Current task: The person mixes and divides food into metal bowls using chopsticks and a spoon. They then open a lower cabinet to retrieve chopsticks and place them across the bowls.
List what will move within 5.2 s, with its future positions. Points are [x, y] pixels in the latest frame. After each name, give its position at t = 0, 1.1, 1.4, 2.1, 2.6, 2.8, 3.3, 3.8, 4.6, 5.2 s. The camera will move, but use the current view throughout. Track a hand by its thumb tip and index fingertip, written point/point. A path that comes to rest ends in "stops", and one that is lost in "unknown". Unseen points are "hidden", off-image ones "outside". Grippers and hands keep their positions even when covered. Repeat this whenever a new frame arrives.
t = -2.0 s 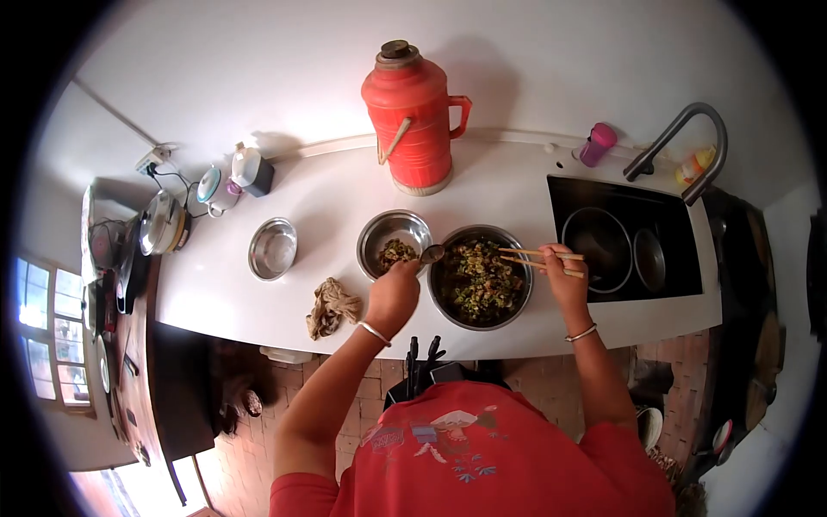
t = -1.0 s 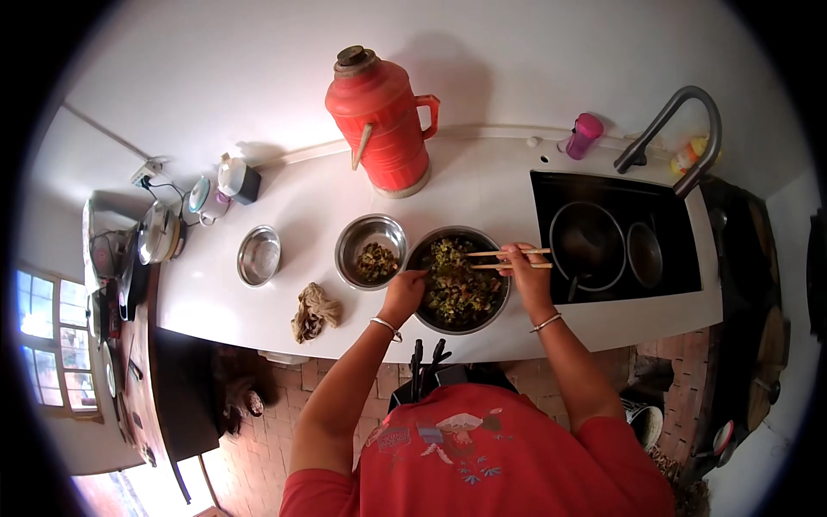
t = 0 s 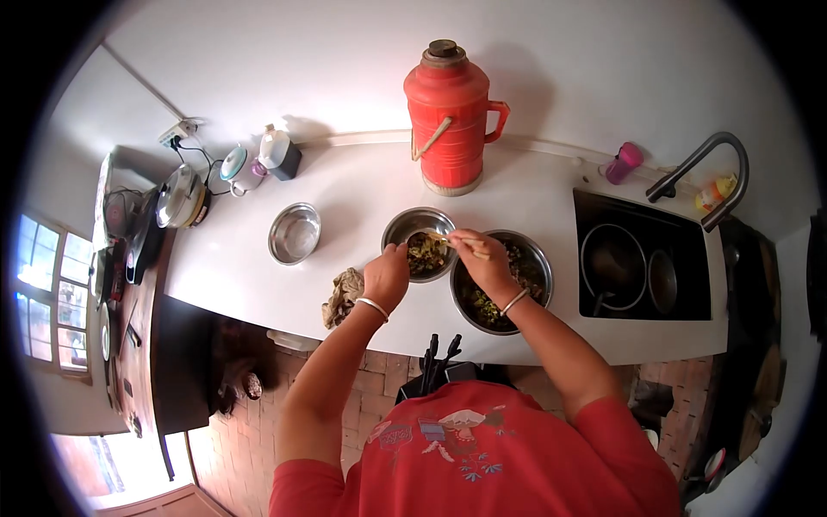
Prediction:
metal spoon: [413, 244] [474, 278] [480, 279] [469, 264] [402, 241] [396, 239] [390, 241] [431, 261] [458, 276] [457, 288]
pair of wooden chopsticks: [457, 240] [559, 273] [556, 273] [549, 250] [450, 234] [460, 241] [457, 249] [541, 253] [525, 295] [527, 285]
left hand: [400, 260]/[402, 247] [464, 288]/[464, 282] [470, 288]/[470, 283] [448, 273]/[453, 269] [396, 257]/[396, 245] [388, 260]/[390, 246] [380, 262]/[380, 251] [415, 282]/[416, 271] [442, 299]/[444, 286] [444, 308]/[445, 296]
right hand: [458, 239]/[457, 234] [561, 259]/[554, 262] [559, 260]/[551, 262] [553, 237]/[543, 240] [452, 230]/[452, 227] [459, 238]/[459, 235] [460, 244]/[457, 243] [544, 244]/[541, 245] [519, 301]/[519, 294] [532, 277]/[526, 278]

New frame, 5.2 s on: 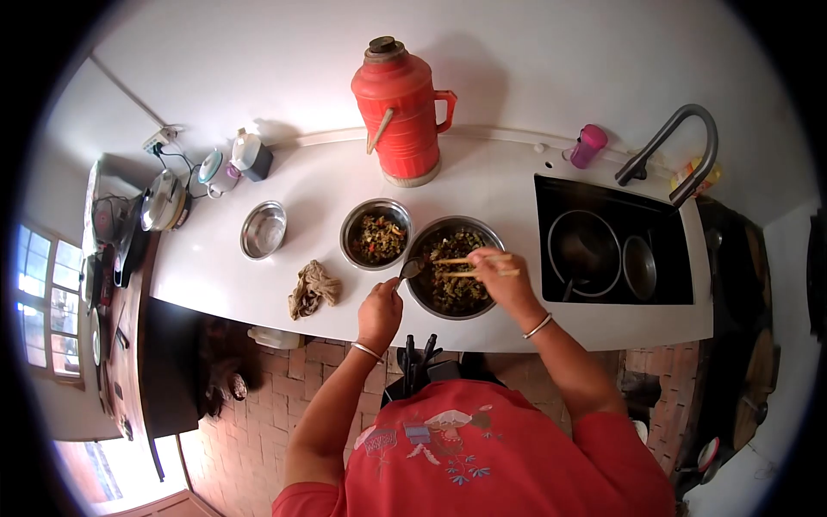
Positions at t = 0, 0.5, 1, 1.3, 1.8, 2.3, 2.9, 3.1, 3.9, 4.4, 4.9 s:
metal spoon: [407, 273] [410, 272] [410, 272] [410, 271] [413, 275] [416, 276] [412, 289] [412, 289] hidden hidden hidden
pair of wooden chopsticks: [476, 266] [502, 254] [471, 293] [498, 259] [521, 270] [513, 284] [521, 284] stops
grey cabinet door: hidden hidden hidden hidden hidden hidden hidden hidden [270, 339] [267, 343] [254, 365]
right hand: [478, 258]/[474, 259] [500, 247]/[500, 248] [464, 293]/[463, 290] [496, 255]/[495, 251] [525, 261]/[519, 262] [521, 289]/[515, 288] [487, 345]/[487, 352] [468, 355]/[472, 363] [324, 361]/[311, 338] [317, 345]/[310, 322] [302, 380]/[290, 369]

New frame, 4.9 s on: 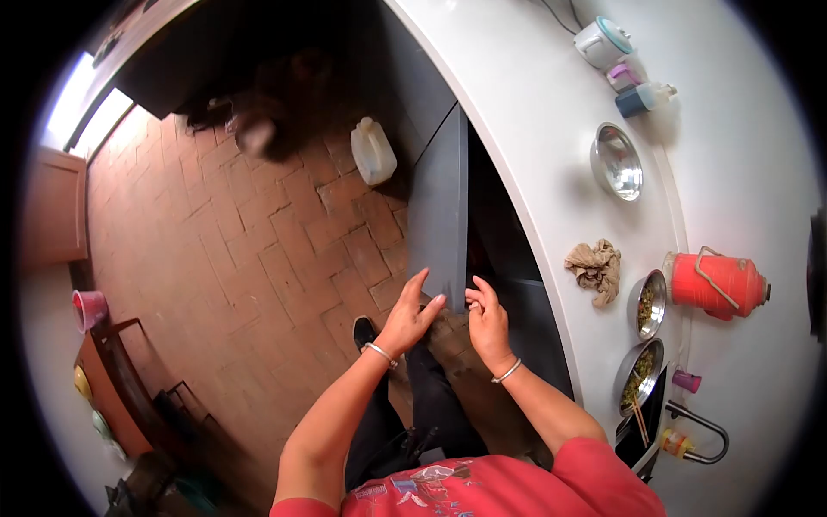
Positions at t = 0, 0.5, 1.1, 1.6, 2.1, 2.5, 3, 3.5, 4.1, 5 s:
grey cabinet door: [441, 213] [419, 205] [398, 201] [381, 197] [375, 199] [396, 193] [405, 194] [403, 186] [390, 182] [450, 192]
left hand: [440, 300]/[423, 272] [434, 283]/[415, 256] [390, 270]/[383, 239] [367, 262]/[362, 235] [348, 254]/[348, 229] [331, 254]/[333, 222] [335, 241]/[336, 221] [342, 235]/[335, 216] [335, 248]/[331, 225] [462, 287]/[441, 260]
right hand: [474, 305]/[478, 280] [444, 304]/[442, 277] [446, 262]/[441, 249] [446, 242]/[445, 234] [455, 236]/[457, 232] [457, 209]/[462, 206] [466, 204]/[471, 203] [450, 189]/[453, 187] [451, 197]/[452, 191] [505, 332]/[504, 320]

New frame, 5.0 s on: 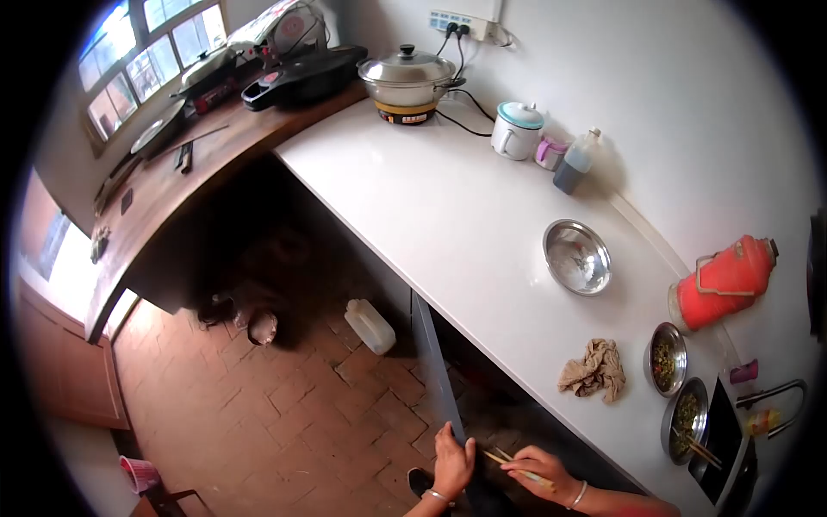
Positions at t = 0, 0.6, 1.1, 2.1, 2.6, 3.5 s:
pair of wooden chopsticks with pale bands: [519, 469] [646, 465] [681, 459] [694, 428] [692, 421] [667, 372]
grey cabinet door: [433, 368] [480, 378] [476, 375] hidden hidden hidden
left hand: [473, 441]/[447, 425] [529, 401]/[510, 390] [501, 403]/[497, 386] [675, 392]/[675, 385] [673, 370]/[674, 372] [587, 363]/[580, 348]
right hand: [513, 474]/[507, 467] [672, 456]/[660, 456] [698, 456]/[690, 450] [708, 451]/[706, 441] [712, 452]/[703, 444] [658, 413]/[655, 410]

